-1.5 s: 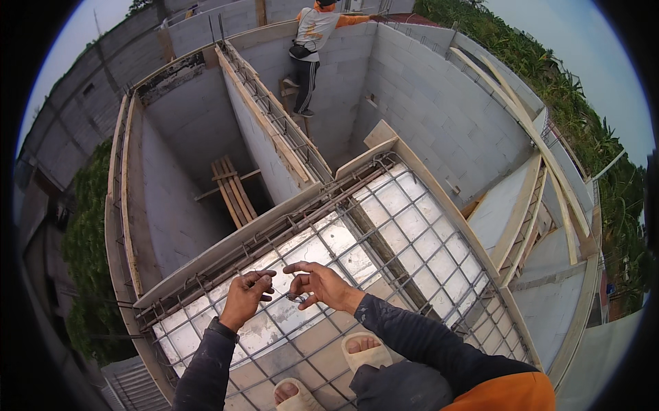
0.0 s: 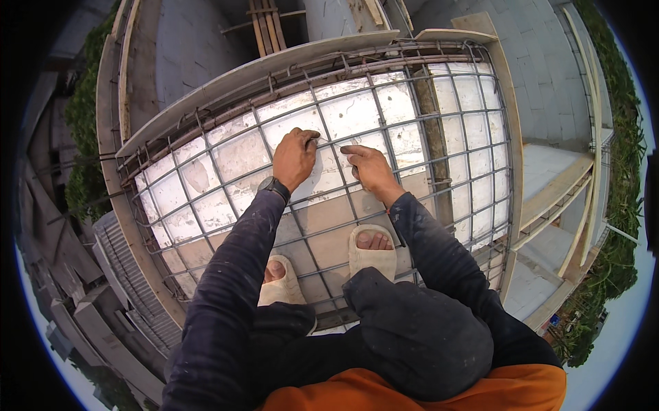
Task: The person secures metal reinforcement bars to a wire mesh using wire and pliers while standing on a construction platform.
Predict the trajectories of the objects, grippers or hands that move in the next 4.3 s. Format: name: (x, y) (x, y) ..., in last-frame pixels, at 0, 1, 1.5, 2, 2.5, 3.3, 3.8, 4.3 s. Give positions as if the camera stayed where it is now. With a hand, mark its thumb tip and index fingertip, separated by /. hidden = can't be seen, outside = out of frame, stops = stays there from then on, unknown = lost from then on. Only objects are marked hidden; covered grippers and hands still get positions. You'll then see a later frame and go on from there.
pliers with black and orange handles: hidden hidden hidden hidden hidden (391, 197) (391, 197) (411, 195)
thin tie wire: (332, 143) (335, 146) (332, 143) (335, 141) (335, 141) (352, 138) (347, 148) (341, 142)
left hand: (314, 142)/(316, 136) (332, 152)/(330, 133) (333, 148)/(325, 130) (335, 155)/(335, 139) (333, 148)/(332, 138) (340, 140)/(347, 132) (324, 143)/(335, 139) (325, 147)/(326, 138)
right hand: (350, 156)/(341, 150) (338, 150)/(332, 157) (337, 142)/(338, 149) (336, 144)/(339, 145) (336, 143)/(336, 147) (331, 177)/(325, 168) (393, 229)/(409, 201) (406, 209)/(412, 194)

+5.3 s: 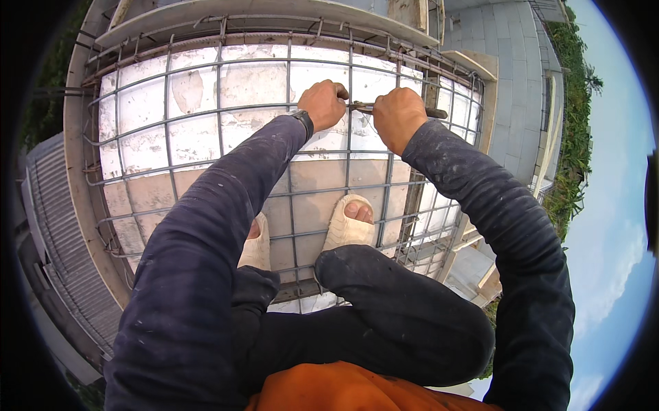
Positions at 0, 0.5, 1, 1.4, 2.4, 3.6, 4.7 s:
pliers with black and orange handles: (385, 109) (406, 131) (387, 116) (388, 114) (392, 110) (391, 170) (372, 165)
thin tie wire: (348, 104) hidden hidden hidden hidden (381, 169) hidden
left hand: (339, 101)/(345, 98) (392, 131)/(389, 103) (385, 134)/(395, 99) (379, 125)/(386, 96) (369, 115)/(377, 113) (382, 179)/(375, 170) (329, 127)/(330, 94)
right hand: (396, 126)/(396, 121) (406, 134)/(404, 125) (386, 127)/(403, 125) (389, 126)/(394, 109) (411, 118)/(417, 115) (392, 168)/(387, 167) (357, 174)/(352, 179)

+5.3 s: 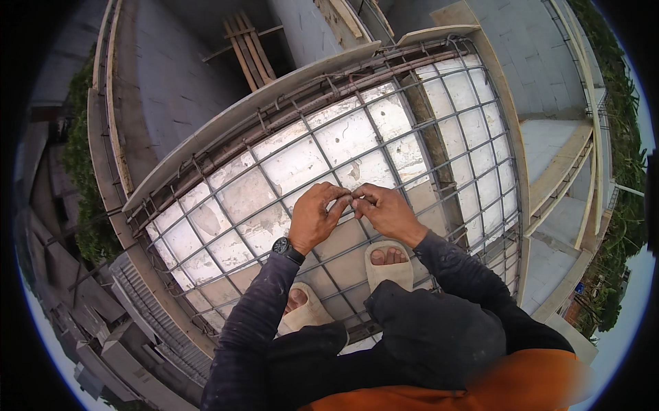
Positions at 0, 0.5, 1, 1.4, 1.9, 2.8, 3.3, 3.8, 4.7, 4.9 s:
pliers with black and orange handles: (389, 216) (398, 219) (398, 219) (398, 219) (398, 219) (398, 219) (398, 219) (401, 220) (406, 220) (385, 200)
thin tie wire: (351, 195) (342, 149) (313, 134) (314, 131) (313, 131) (308, 127) (309, 128) (321, 121) (323, 126) (326, 125)
left hand: (345, 200)/(344, 191) (302, 155)/(298, 149) (289, 135)/(293, 130) (292, 135)/(294, 129) (303, 128)/(301, 125) (307, 134)/(297, 121) (301, 124)/(302, 111) (308, 138)/(306, 127) (307, 138)/(310, 125) (308, 139)/(313, 123)
right hand: (357, 202)/(355, 201) (361, 162)/(357, 158) (331, 141)/(331, 139) (334, 136)/(331, 136) (327, 133)/(324, 136) (312, 128)/(316, 125) (311, 149)/(310, 141) (373, 202)/(371, 183) (416, 235)/(410, 219) (403, 210)/(388, 205)

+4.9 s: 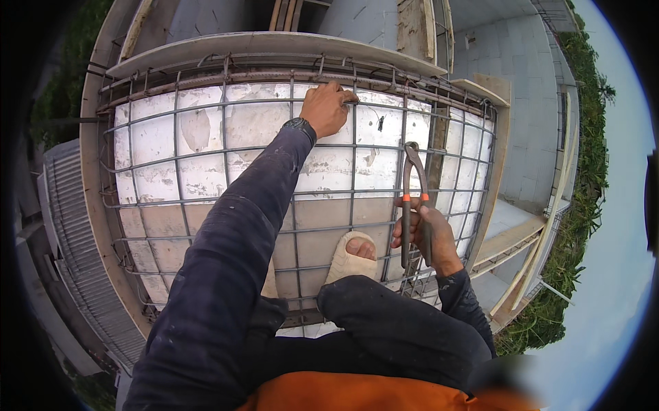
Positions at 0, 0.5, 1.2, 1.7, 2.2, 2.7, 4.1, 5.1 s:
pliers with black and orange handles: (415, 192) (405, 103) (439, 98) (598, 217) (407, 103) (392, 92) (401, 107) (398, 111)
left hand: (343, 109)/(353, 99) (343, 108)/(355, 96) (343, 109)/(355, 97) (338, 106)/(353, 96) (342, 105)/(356, 99) (344, 105)/(357, 99) (383, 126)/(390, 89) (404, 123)/(401, 78)
right hand: (418, 208)/(396, 201) (439, 115)/(427, 103) (465, 133)/(463, 121) (594, 218)/(602, 175) (436, 115)/(422, 86) (420, 89)/(410, 74) (420, 117)/(428, 115) (405, 100)/(413, 129)

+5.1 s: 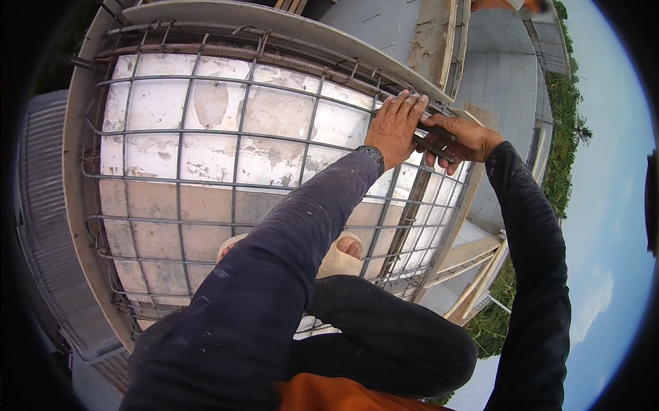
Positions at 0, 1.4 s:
pliers with black and orange handles: (424, 136) (407, 124)
left hand: (411, 140)/(421, 101) (378, 135)/(363, 134)
right hand: (424, 124)/(421, 149) (428, 138)/(432, 136)

